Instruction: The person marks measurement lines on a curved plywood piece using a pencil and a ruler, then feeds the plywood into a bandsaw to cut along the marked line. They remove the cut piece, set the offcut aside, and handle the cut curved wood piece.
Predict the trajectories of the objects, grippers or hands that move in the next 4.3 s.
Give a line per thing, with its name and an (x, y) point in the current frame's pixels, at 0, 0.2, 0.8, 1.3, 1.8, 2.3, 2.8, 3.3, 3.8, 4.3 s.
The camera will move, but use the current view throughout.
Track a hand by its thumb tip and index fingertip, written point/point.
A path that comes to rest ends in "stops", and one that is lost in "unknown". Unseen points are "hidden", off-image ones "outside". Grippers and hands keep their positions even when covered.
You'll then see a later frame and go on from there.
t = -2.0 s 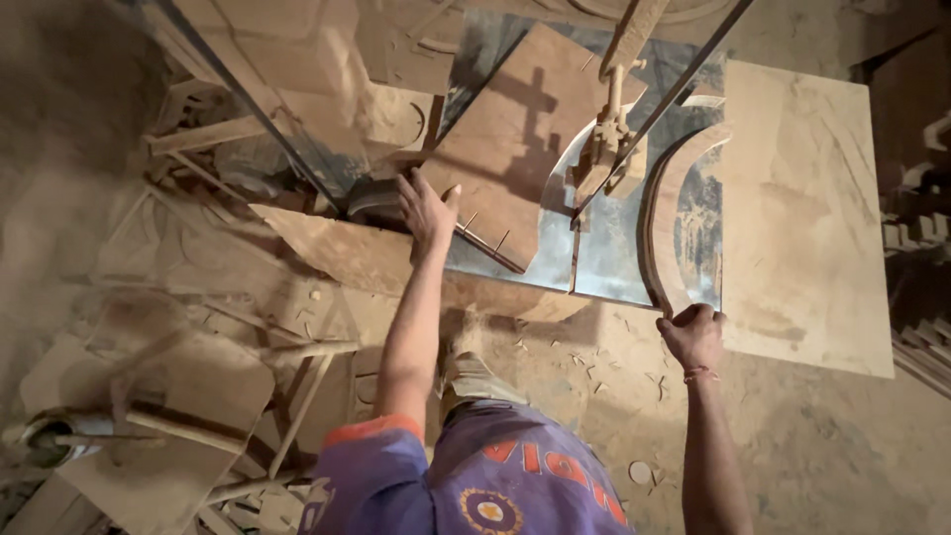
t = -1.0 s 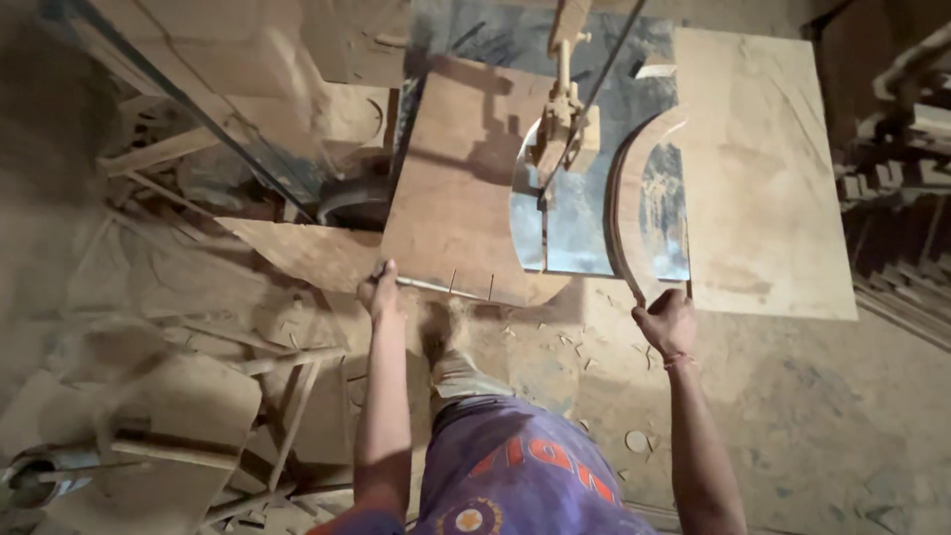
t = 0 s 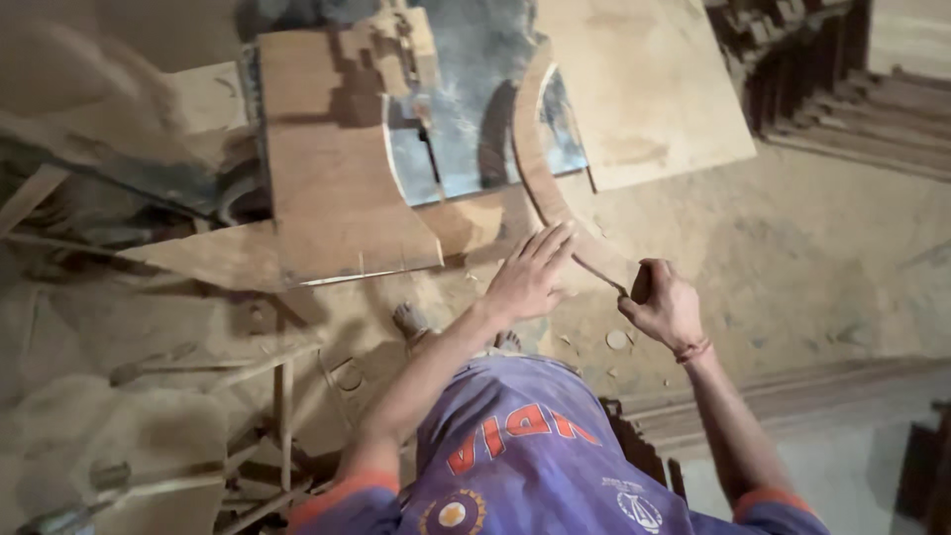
narrow arc-shaped plywood piece: (542, 186) (548, 235) (610, 337) (618, 352) (586, 338) (519, 263) (524, 265) (504, 239) (497, 241) (496, 245)
left hand: (567, 290)/(571, 237) (597, 305)/(622, 275) (650, 358)/(644, 312) (631, 380)/(622, 336) (608, 358)/(589, 319) (537, 255)/(530, 252) (521, 201)/(506, 216) (514, 276)/(520, 293) (500, 360)/(485, 345) (507, 370)/(487, 346)
right hand: (623, 297)/(643, 263) (678, 342)/(686, 301) (750, 354)/(828, 282) (678, 328)/(688, 250) (621, 301)/(616, 224) (532, 340)/(539, 291) (520, 305)/(528, 306) (506, 274)/(499, 285) (490, 280)/(489, 287) (464, 223)/(477, 216)

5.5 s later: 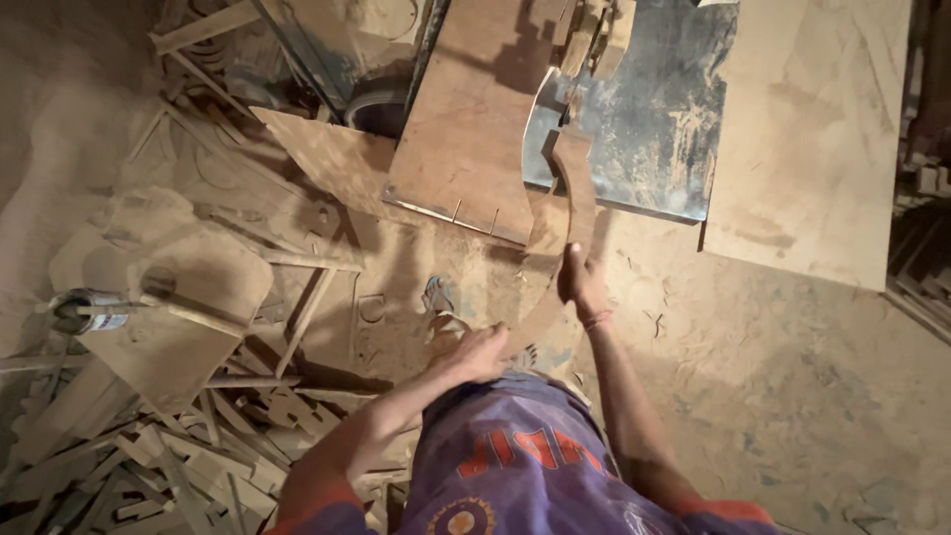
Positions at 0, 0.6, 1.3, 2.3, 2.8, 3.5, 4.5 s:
narrow arc-shaped plywood piece: (580, 245) (586, 251) (638, 266) (661, 235) (605, 242) (669, 269) (844, 153)
left hand: (506, 361)/(501, 329) (528, 364)/(520, 334) (621, 226)/(622, 236) (647, 208)/(644, 217) (594, 343)/(574, 340) (438, 193)/(451, 200) (440, 196)/(444, 202)
right hand: (573, 234)/(560, 257) (594, 264)/(568, 277) (659, 282)/(645, 292) (659, 254)/(641, 257) (609, 260)/(587, 278) (672, 275)/(646, 281) (840, 149)/(823, 176)

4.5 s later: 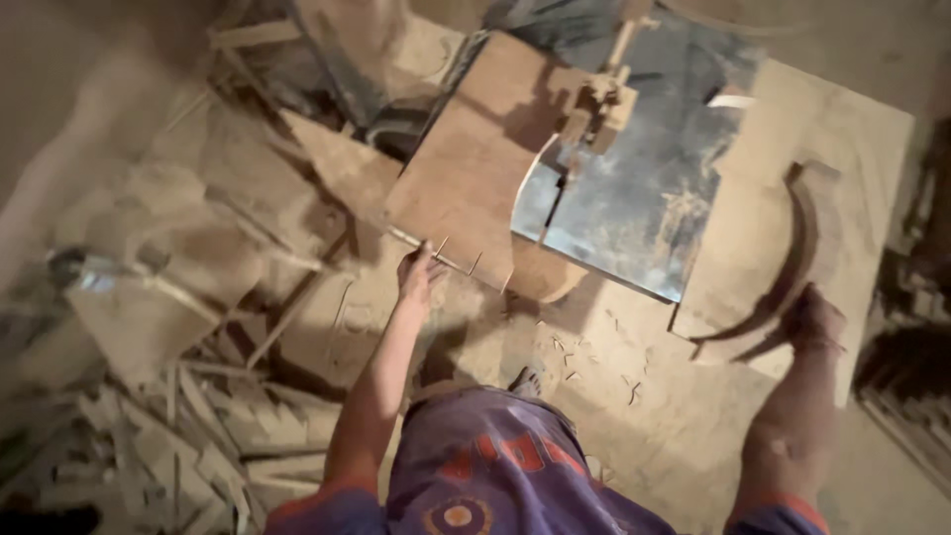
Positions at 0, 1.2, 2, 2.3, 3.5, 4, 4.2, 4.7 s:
large plywood board with concave edge and nails: (475, 156) (474, 157) (439, 233) (439, 235) (412, 328) (387, 342) (399, 331) (422, 304)
narrow arc-shaped plywood piece: (805, 270) (778, 296) stops
left hand: (430, 232)/(435, 239) (406, 207)/(402, 206) (387, 327)/(395, 331) (384, 283)/(402, 288) (295, 276)/(337, 259) (256, 282)/(284, 275) (281, 304)/(303, 298) (325, 302)/(336, 293)
right hand: (811, 264)/(794, 286) (616, 367)/(617, 366) (471, 326)/(488, 314) (479, 329)/(491, 317) (482, 417)/(498, 398) (520, 366)/(527, 347) (572, 349)/(544, 324) (552, 315)/(547, 301)

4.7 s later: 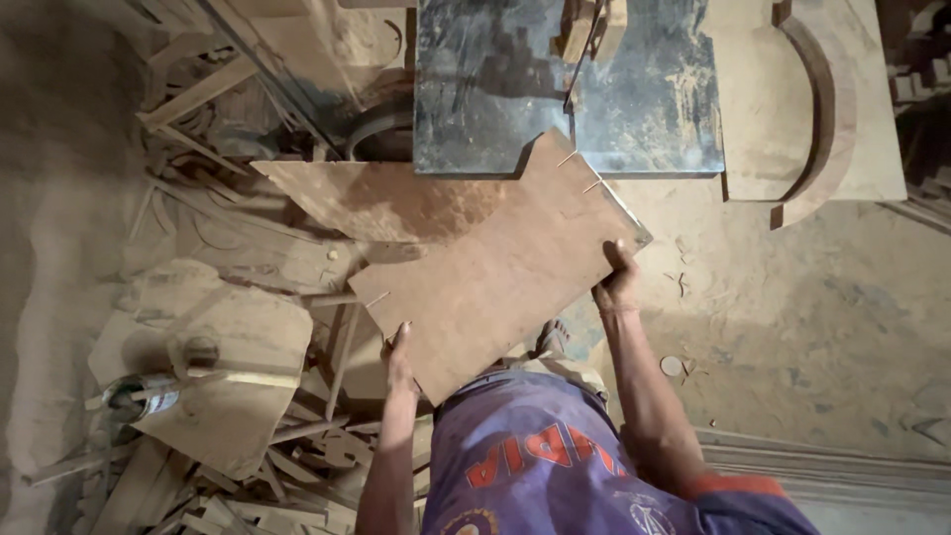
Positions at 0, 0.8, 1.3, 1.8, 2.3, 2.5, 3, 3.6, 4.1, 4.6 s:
large plywood board with concave edge and nails: (498, 275) (486, 233) (479, 213) (478, 209) stops
left hand: (406, 314)/(406, 303) (376, 225)/(383, 238) (374, 201)/(378, 233) (367, 201)/(374, 207) (369, 202)/(375, 211) (369, 203)/(375, 215) (372, 205)/(379, 215) (376, 206)/(384, 219) stops
right hand: (623, 231)/(608, 221) (514, 246)/(511, 260) (504, 224)/(505, 239) (504, 228)/(504, 231) (505, 226)/(503, 231) (504, 227)/(504, 234) (506, 225)/(513, 249) stops

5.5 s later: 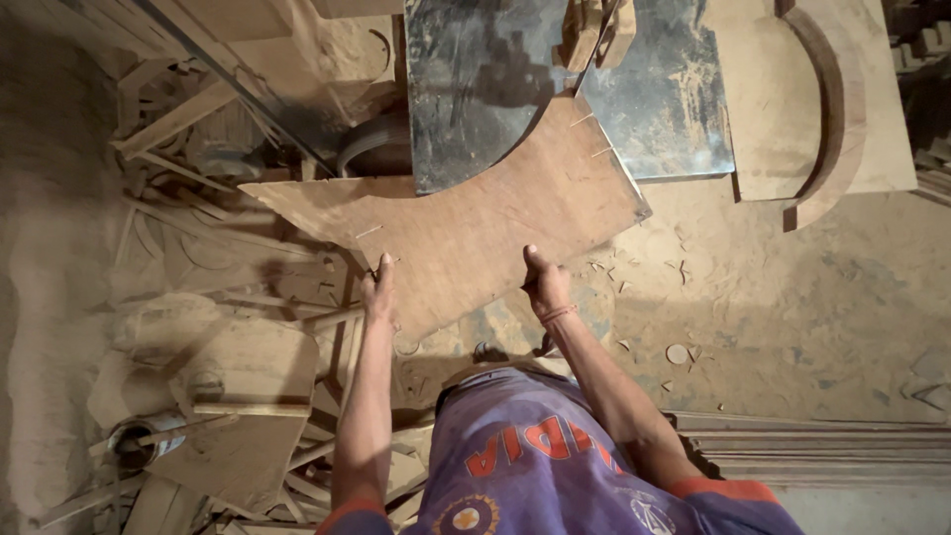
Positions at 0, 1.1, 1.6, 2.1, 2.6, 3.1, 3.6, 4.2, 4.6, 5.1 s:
large plywood board with concave edge and nails: (496, 227) (505, 227) (510, 227) (516, 223) (525, 225) (529, 222) (537, 225) (540, 221) stops
left hand: (386, 234)/(397, 249) (397, 247)/(404, 258) (406, 254)/(412, 280) (409, 250)/(413, 255) (423, 265)/(425, 272) (430, 265)/(433, 273) (443, 279)/(445, 282) (450, 277)/(450, 282) (456, 280)/(456, 286) (458, 275)/(452, 281)
right hand: (528, 234)/(534, 260) (541, 237)/(545, 262) (545, 231)/(555, 258) (550, 226)/(562, 251) (561, 229)/(575, 256) (564, 221)/(582, 245) (577, 225)/(591, 245) (581, 217)/(596, 243) (584, 217)/(600, 243) (584, 211)/(601, 234)

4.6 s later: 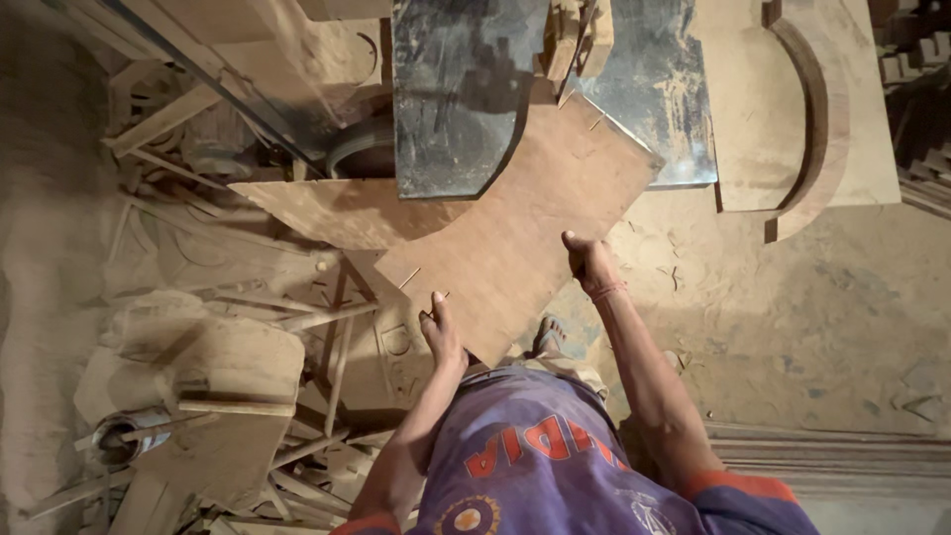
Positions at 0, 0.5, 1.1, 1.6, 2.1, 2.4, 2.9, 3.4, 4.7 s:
large plywood board with concave edge and nails: (523, 227) (524, 224) (527, 225) (526, 221) (530, 218) (531, 216) (534, 213) (539, 214) (545, 208)
left hand: (436, 285)/(437, 290) (437, 280)/(433, 285) (448, 285)/(452, 293) (445, 281)/(449, 291) (449, 279)/(452, 287) (453, 278)/(457, 288) (457, 275)/(462, 285) (464, 281)/(471, 292) (478, 269)/(481, 287)
right hand: (564, 225)/(579, 251) (565, 219)/(580, 242) (570, 220)/(588, 243) (567, 215)/(586, 236) (569, 211)/(588, 231) (570, 207)/(591, 226) (572, 201)/(596, 221) (578, 203)/(597, 222) (563, 228)/(567, 238)

